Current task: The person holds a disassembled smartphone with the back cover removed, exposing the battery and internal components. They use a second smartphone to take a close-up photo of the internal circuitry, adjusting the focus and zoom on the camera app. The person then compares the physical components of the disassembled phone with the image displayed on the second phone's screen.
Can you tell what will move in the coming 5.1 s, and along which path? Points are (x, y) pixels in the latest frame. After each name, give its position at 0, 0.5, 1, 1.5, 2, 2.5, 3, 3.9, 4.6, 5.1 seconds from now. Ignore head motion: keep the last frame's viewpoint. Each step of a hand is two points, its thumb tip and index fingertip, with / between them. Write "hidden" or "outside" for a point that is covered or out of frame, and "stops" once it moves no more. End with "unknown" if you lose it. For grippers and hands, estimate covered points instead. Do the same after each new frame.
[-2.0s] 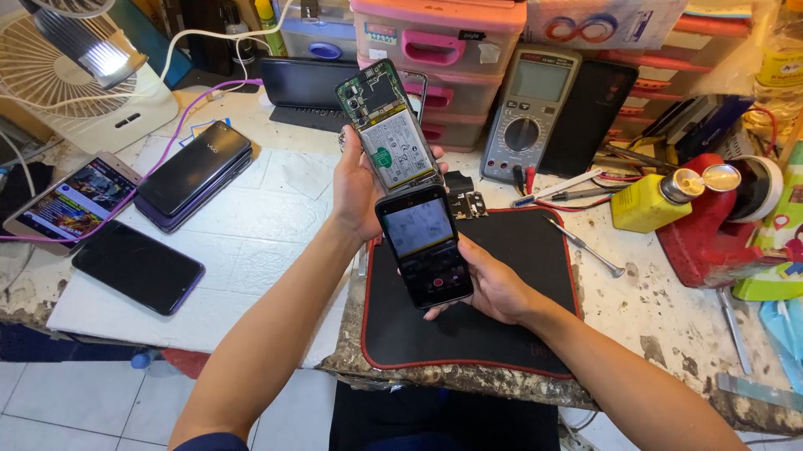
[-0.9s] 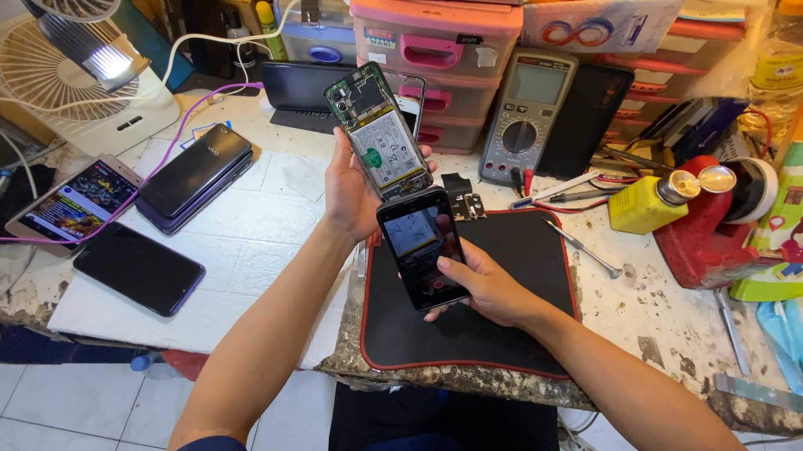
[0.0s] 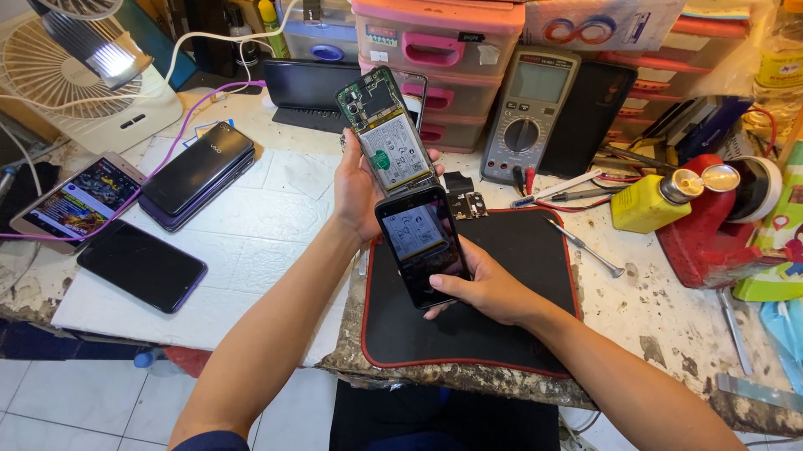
opened smartphone with exposed battery: (386, 132) (383, 134) (383, 133) (367, 151) (278, 193) stops
black smartphone with camera app open: (423, 246) (422, 246) (421, 247) (427, 255) (334, 279) (270, 258) (271, 269) (271, 290) (268, 287) (257, 280)
left hand: (347, 129)/(406, 130) (347, 130)/(405, 129) (345, 130)/(404, 128) (326, 132)/(388, 136) (243, 172)/(271, 184) (226, 177)/(249, 204) (204, 194)/(224, 207) (226, 261)/(267, 270) (223, 255)/(264, 274) (227, 232)/(243, 264)
right hand: (429, 281)/(416, 242) (429, 281)/(416, 242) (428, 282)/(413, 243) (437, 291)/(419, 259) (356, 310)/(328, 261) (284, 282)/(264, 245) (294, 301)/(267, 251) (286, 342)/(269, 270) (289, 331)/(269, 272) (288, 265)/(285, 303)

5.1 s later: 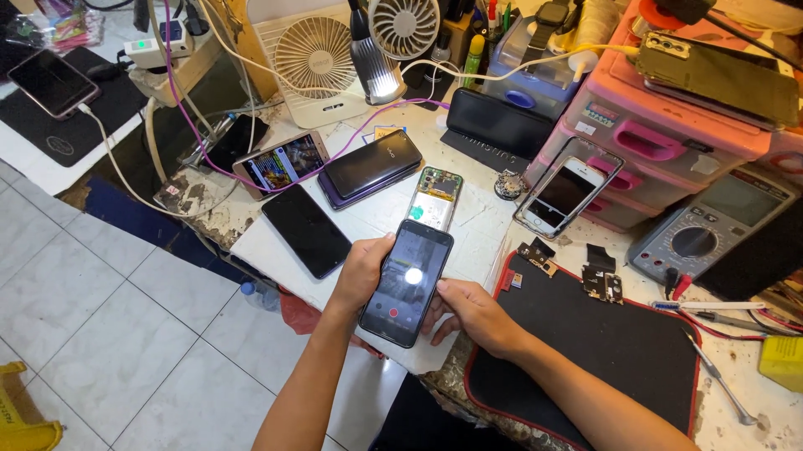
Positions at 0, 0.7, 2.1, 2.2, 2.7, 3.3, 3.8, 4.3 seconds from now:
left hand: (397, 234)/(402, 266) (394, 231)/(403, 265) (395, 242)/(401, 282) stops
right hand: (436, 281)/(420, 311) (434, 283)/(421, 317) (456, 284)/(449, 246) (453, 284)/(445, 245) (431, 277)/(415, 234) (431, 276)/(413, 237) (434, 272)/(417, 233) (432, 274)/(422, 232)

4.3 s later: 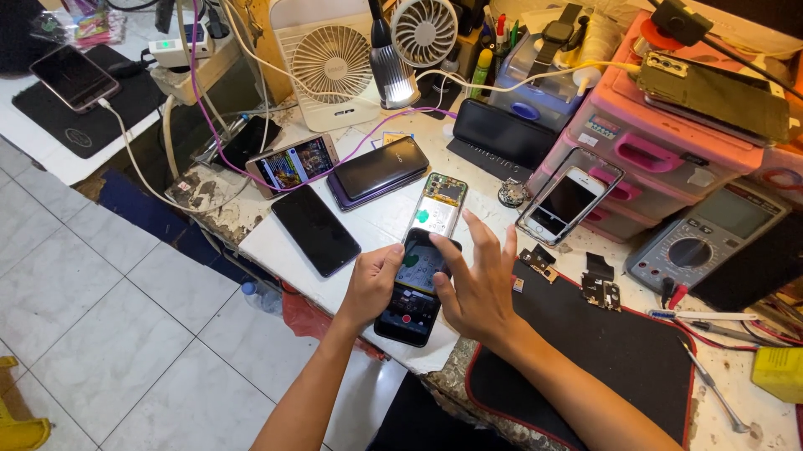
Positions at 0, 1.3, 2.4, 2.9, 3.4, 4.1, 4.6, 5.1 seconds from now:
left hand: (402, 242)/(409, 281) (401, 242)/(407, 282) (398, 236)/(403, 276) (406, 235)/(413, 274) (408, 234)/(413, 273) (404, 230)/(414, 271) (406, 230)/(415, 273) (402, 235)/(414, 264)
right hand: (439, 274)/(431, 233) (457, 276)/(445, 247) (421, 314)/(409, 291) (426, 316)/(416, 298) (424, 313)/(415, 297) (439, 309)/(423, 285) (433, 309)/(422, 278) (430, 311)/(434, 280)

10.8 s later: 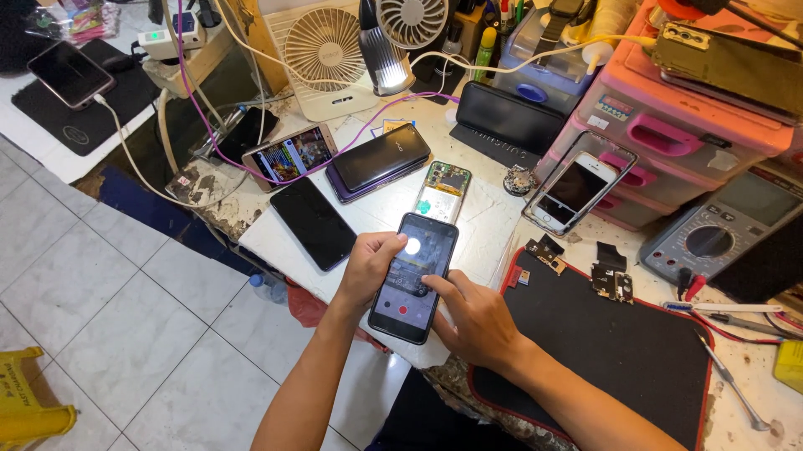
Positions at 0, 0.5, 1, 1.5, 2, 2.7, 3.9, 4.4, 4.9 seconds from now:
left hand: (404, 237)/(399, 264) (408, 232)/(401, 262) (407, 232)/(400, 263) (406, 233)/(401, 263) (406, 231)/(401, 261) (401, 225)/(403, 256) (401, 221)/(402, 255) (402, 219)/(402, 251) (403, 218)/(407, 249)

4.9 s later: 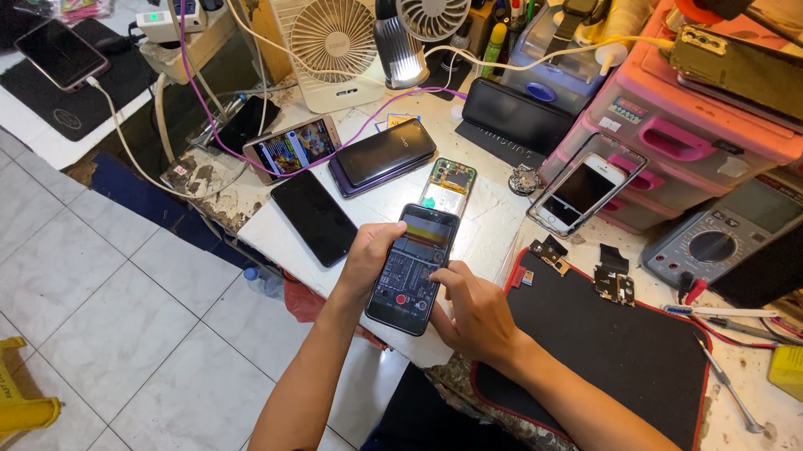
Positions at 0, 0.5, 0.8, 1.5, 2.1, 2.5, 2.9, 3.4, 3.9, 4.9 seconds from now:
left hand: (411, 216)/(415, 247) (411, 216)/(415, 247) (410, 215)/(416, 246) (407, 211)/(416, 244) (400, 218)/(422, 236) (400, 219)/(420, 235) (400, 219)/(419, 238) (400, 218)/(417, 242) (400, 217)/(415, 243) (415, 238)/(412, 253)
right hand: (425, 299)/(431, 276) (423, 300)/(432, 277) (424, 299)/(430, 277) (424, 300)/(430, 274) (403, 339)/(424, 293) (401, 338)/(414, 304) (400, 335)/(406, 311) (403, 337)/(410, 309) (404, 338)/(420, 305) (427, 332)/(426, 279)

